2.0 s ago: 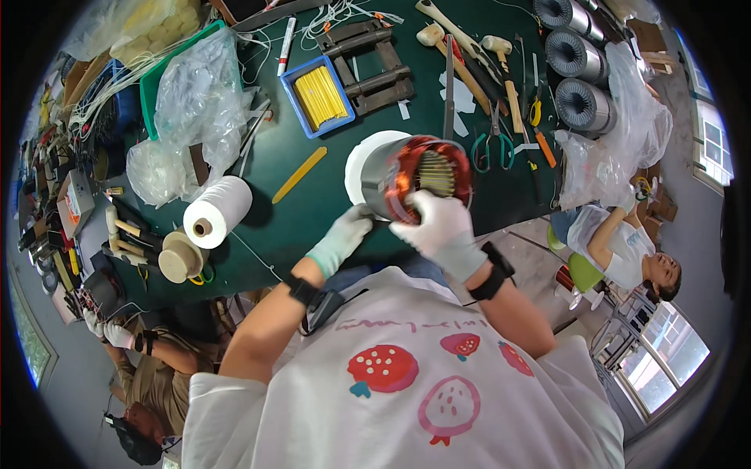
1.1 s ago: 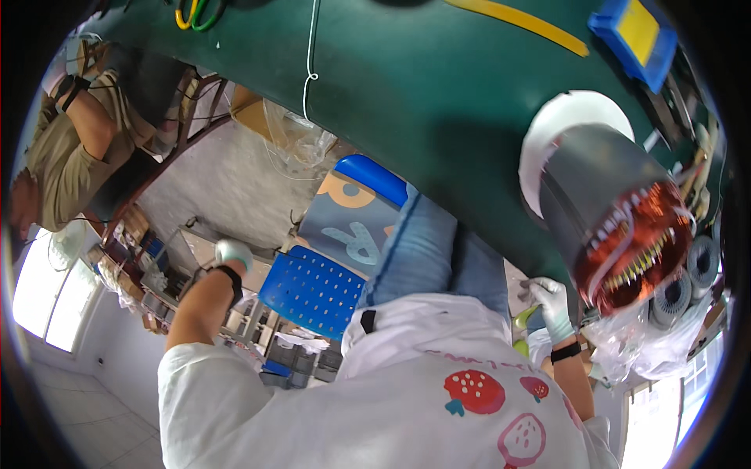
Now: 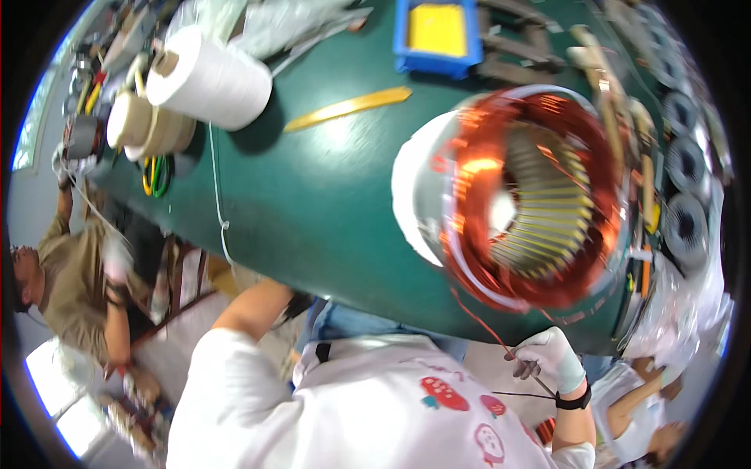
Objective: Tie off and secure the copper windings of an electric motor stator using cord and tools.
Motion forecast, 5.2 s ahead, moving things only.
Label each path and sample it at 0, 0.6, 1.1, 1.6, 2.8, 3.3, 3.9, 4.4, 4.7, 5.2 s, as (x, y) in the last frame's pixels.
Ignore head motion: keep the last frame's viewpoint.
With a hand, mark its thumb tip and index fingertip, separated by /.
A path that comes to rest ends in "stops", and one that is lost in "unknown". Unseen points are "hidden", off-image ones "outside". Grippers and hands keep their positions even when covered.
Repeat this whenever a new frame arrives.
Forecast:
motor stator with copper windings: (528, 199) (528, 199) (489, 159) (502, 214) (493, 210) stops
left hand: (304, 311)/(303, 295) (363, 323)/(380, 325) (406, 110)/(424, 113) (384, 143)/(399, 122) unknown
right hand: (522, 355)/(511, 359) (523, 355)/(521, 336) (559, 180)/(542, 154) (596, 171)/(561, 137) (597, 281)/(595, 266) (565, 305)/(555, 288) (585, 286)/(578, 267) (568, 298)/(561, 285) (561, 297)/(559, 282) (618, 231)/(616, 221)

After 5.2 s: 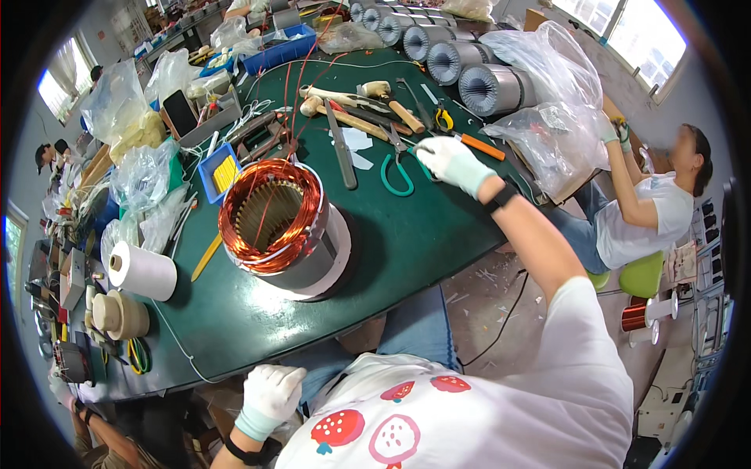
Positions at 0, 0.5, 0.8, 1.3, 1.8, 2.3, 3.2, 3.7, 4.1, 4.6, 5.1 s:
long thin metal tool: hidden hidden (471, 92) (442, 99) (450, 184) (475, 196) (393, 292) (403, 262) (409, 234) (420, 257) (426, 238)
white insulation paper strip: (454, 151) (454, 151) (454, 151) (454, 157) (415, 303) (358, 332) (284, 215) (309, 179) (288, 180) (302, 178) (296, 306)
left hand: (297, 381)/(302, 374) (254, 265)/(264, 247) (256, 260)/(264, 246) (258, 244)/(271, 233) (370, 339)/(383, 326) (335, 329)/(336, 315) (265, 227)/(264, 218) (301, 167)/(305, 161) (290, 171)/(291, 168) (294, 175)/(294, 164) (257, 292)/(260, 285)
right hand: (421, 156)/(419, 154) (414, 136)/(414, 134) (485, 123)/(480, 128) (451, 138)/(460, 141) (429, 267)/(427, 268) (463, 255)/(425, 254) (459, 307)/(422, 287) (478, 289)/(437, 261) (456, 251)/(424, 230) (434, 268)/(411, 253) (481, 268)/(455, 247)

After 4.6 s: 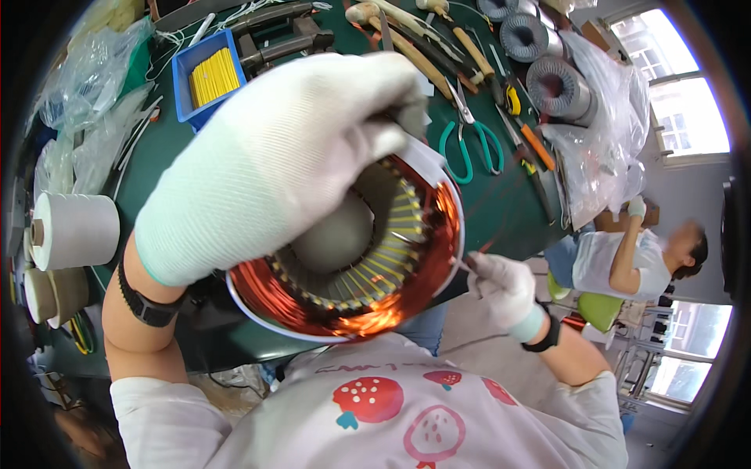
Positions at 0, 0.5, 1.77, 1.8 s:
motor stator with copper windings: (346, 234) (346, 234) (374, 235) (371, 233)
long thin metal tool: (465, 265) (487, 252) (462, 268) (459, 267)
white insulation paper strip: (422, 158) (336, 353) (415, 242) (421, 239)
left hand: (377, 127)/(386, 107) (298, 369)/(320, 377) (393, 269)/(424, 278) (395, 268)/(426, 276)
right hand: (476, 282)/(457, 257) (527, 302)/(518, 277) (525, 319)/(512, 289) (522, 314)/(507, 285)

